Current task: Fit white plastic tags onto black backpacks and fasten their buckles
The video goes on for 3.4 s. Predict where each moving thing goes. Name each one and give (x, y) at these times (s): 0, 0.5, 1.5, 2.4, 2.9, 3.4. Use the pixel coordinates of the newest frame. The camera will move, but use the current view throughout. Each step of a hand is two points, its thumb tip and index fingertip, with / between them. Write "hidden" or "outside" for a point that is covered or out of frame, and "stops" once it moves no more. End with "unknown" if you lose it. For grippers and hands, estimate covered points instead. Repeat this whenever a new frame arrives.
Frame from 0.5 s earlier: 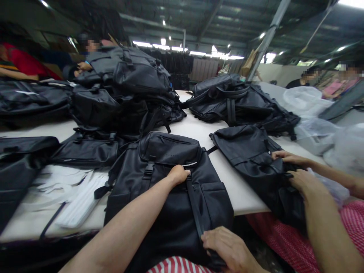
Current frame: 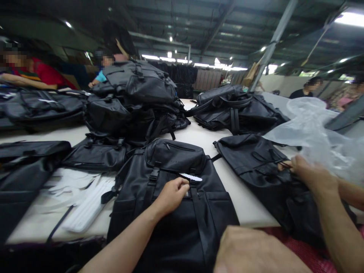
white plastic tag strip: (191, 177) (191, 177) (185, 177) (226, 171) (230, 199) (230, 199)
left hand: (187, 186)/(190, 187) (134, 204)/(137, 198) (167, 177)/(173, 171) (166, 173)/(171, 167) (170, 158)/(171, 156) (170, 160)/(172, 157)

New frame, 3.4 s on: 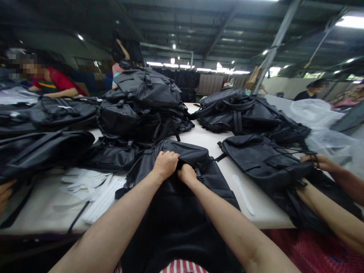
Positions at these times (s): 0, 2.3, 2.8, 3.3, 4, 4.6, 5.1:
black backpack: (179, 206) (180, 213) (180, 215) (178, 211) (177, 203) (184, 203) (179, 208)
right hand: (179, 173)/(179, 171) (170, 179)/(173, 179) (181, 180)/(175, 168) (169, 206)/(165, 192) (213, 216)/(202, 210) (221, 154)/(221, 161) (209, 155)/(206, 149)

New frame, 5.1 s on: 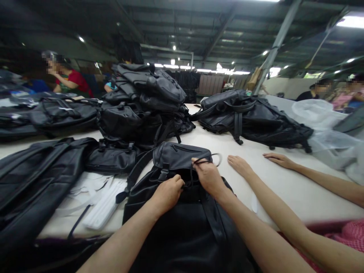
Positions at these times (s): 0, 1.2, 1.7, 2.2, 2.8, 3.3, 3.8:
black backpack: (182, 212) (180, 210) (180, 212) (180, 209) (182, 211) (179, 212) (169, 202)
left hand: (180, 189)/(184, 187) (175, 189)/(182, 187) (175, 191)/(182, 189) (177, 189)/(182, 185) (178, 176)/(178, 169) (148, 175)/(152, 173) (147, 177)/(153, 175)
right hand: (212, 157)/(208, 151) (189, 167)/(185, 162) (238, 154)/(222, 153) unknown

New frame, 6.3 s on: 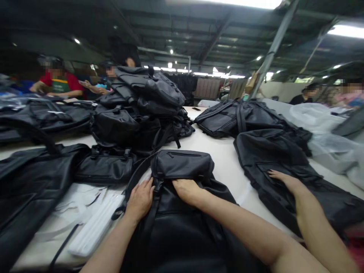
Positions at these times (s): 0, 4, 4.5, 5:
black backpack: (182, 218) (185, 203) (186, 214) (185, 214)

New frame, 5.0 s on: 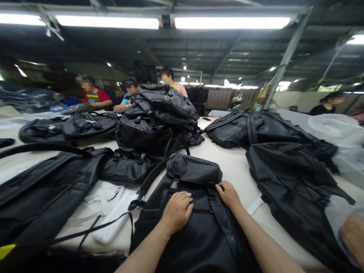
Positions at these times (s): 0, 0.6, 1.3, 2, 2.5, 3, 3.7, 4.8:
black backpack: (192, 218) (189, 210) (192, 199) (197, 218) (216, 264) outside (191, 242) (194, 207)
left hand: (192, 204)/(194, 200) (187, 206)/(190, 207) (171, 176)/(167, 174) (170, 172)/(168, 170) (173, 177)/(171, 170) (162, 192)/(166, 187) (148, 200)/(151, 199) (156, 180)/(150, 175)
right hand: (218, 185)/(218, 187) (215, 185)/(217, 189) (217, 181)/(224, 179) (226, 167)/(227, 164) (271, 196)/(270, 168) unknown

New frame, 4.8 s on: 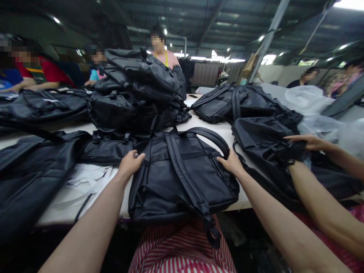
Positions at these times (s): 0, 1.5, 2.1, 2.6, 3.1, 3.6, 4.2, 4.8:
black backpack: (182, 176) (184, 186) (178, 187) (179, 188) (185, 181) (182, 187) (183, 188) (177, 185)
left hand: (143, 157)/(137, 153) (161, 214)/(160, 217) (151, 174)/(172, 182) (177, 176)/(185, 172) (168, 160)/(178, 161) unknown
right hand: (218, 158)/(229, 149) (194, 187)/(180, 175) (169, 162)/(158, 154) (182, 168)/(186, 179) (174, 195)/(181, 200) (167, 163)/(177, 176) (149, 190)/(168, 199) (143, 171)/(136, 164)

